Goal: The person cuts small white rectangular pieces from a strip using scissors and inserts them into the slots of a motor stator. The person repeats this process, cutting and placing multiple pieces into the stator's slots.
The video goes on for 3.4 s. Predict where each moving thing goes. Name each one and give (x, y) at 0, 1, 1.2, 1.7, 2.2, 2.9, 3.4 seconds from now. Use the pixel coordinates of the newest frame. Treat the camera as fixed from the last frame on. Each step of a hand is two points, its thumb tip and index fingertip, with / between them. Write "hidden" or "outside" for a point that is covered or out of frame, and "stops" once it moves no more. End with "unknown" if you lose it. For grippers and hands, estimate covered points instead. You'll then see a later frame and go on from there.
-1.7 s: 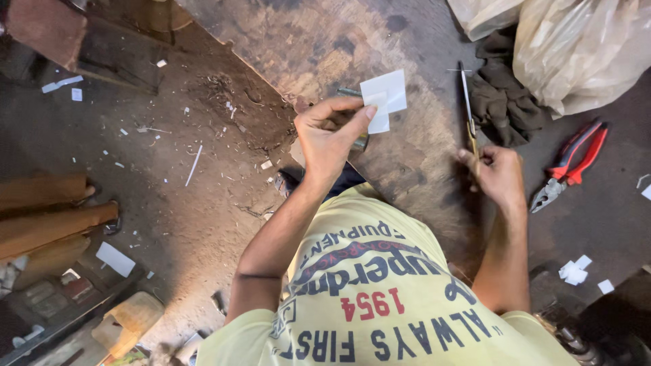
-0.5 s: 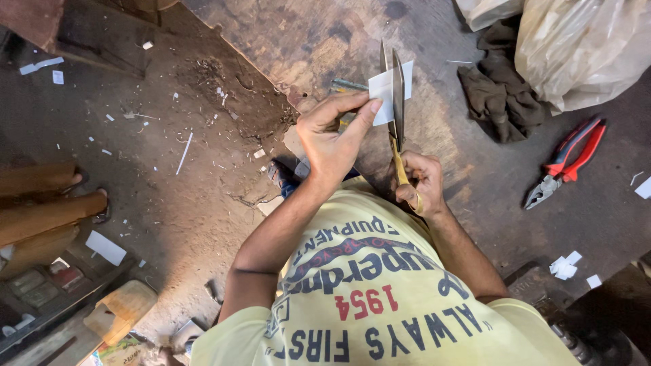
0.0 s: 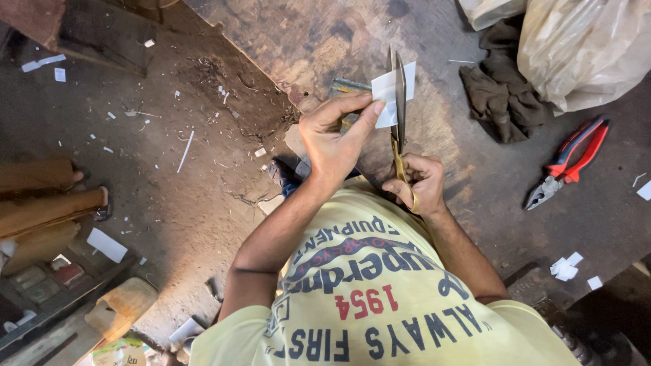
brass-handled scissors: (398, 140) (397, 140) (404, 139) (459, 114) (458, 102) stops
small white insulation piece: (384, 108) (382, 101) (392, 96) (400, 108) (430, 120) (410, 129) (411, 135)
white insulation sheet: (384, 89) (382, 88) (392, 84) (401, 97) (389, 119) hidden hidden
left hand: (378, 106)/(371, 97) (374, 94)/(369, 77) (385, 92)/(382, 74) (395, 102)/(393, 84) (379, 123)/(391, 117) (401, 144)/(405, 129) (404, 139)/(404, 131)
right hand: (385, 182)/(396, 180) (384, 181)/(398, 182) (388, 176)/(404, 181) (449, 146)/(465, 135) (440, 125)/(443, 115) (419, 139)/(425, 130) (412, 141)/(420, 137)

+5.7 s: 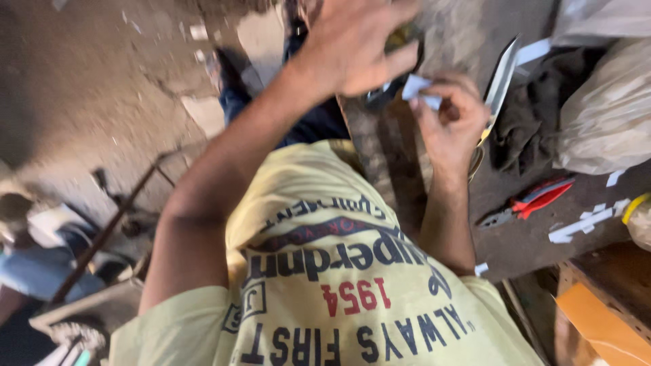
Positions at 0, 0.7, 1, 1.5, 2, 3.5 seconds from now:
motor stator: (395, 63) (497, 99) (497, 99) (497, 99) (497, 99) (436, 65)
small white insulation piece: (420, 91) (484, 91) (472, 90) (464, 90) (478, 82) (417, 77)
left hand: (411, 55)/(412, 10) (481, 102)/(483, 79) (466, 79)/(465, 83) (455, 95)/(460, 86) (448, 107)/(458, 32) (422, 44)/(418, 4)
right hand: (416, 103)/(424, 96) (485, 98)/(504, 95) (461, 110)/(492, 91) (461, 98)/(470, 91) (477, 92)/(482, 92) (416, 88)/(425, 78)

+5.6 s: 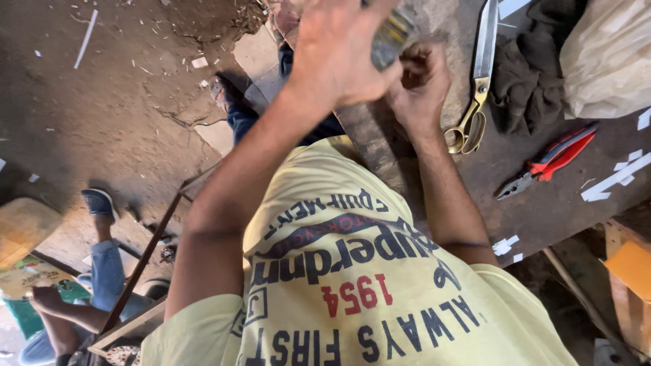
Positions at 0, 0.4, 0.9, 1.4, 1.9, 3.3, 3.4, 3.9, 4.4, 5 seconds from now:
motor stator: (387, 39) (372, 26) (325, 13) (326, 7) (348, 15) (342, 25) (335, 23) (353, 130) stops
left hand: (396, 61)/outside (401, 76)/outside (363, 76)/outside (349, 57)/outside (362, 64)/outside (345, 65)/outside (347, 66)/outside (344, 73)/(320, 27) (237, 244)/(219, 227) (215, 270)/(198, 257)
right hand: (396, 63)/(410, 57) (417, 60)/(417, 50) (396, 78)/(410, 50) (370, 76)/(377, 52) (390, 73)/(396, 48) (378, 74)/(395, 43) (381, 80)/(394, 41) (503, 71)/outside (322, 184)/(309, 161) (293, 237)/(277, 214)

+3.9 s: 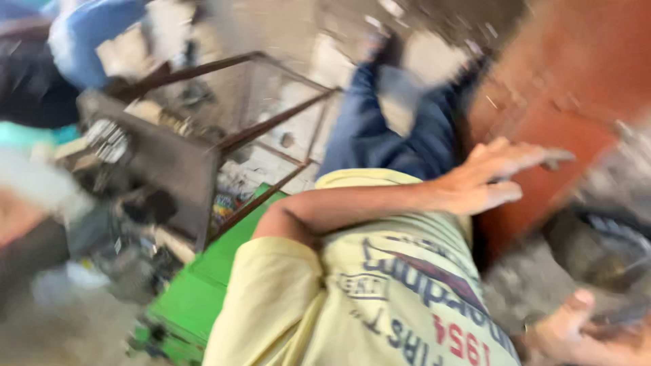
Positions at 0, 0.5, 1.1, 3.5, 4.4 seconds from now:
left hand: (530, 195)/(560, 152) (283, 179)/(282, 153) (253, 191)/(248, 167) (453, 80)/(502, 37) (416, 87)/(423, 85)
right hand: (588, 293)/outside (437, 248)/(452, 231) (369, 251)/(379, 228) unknown

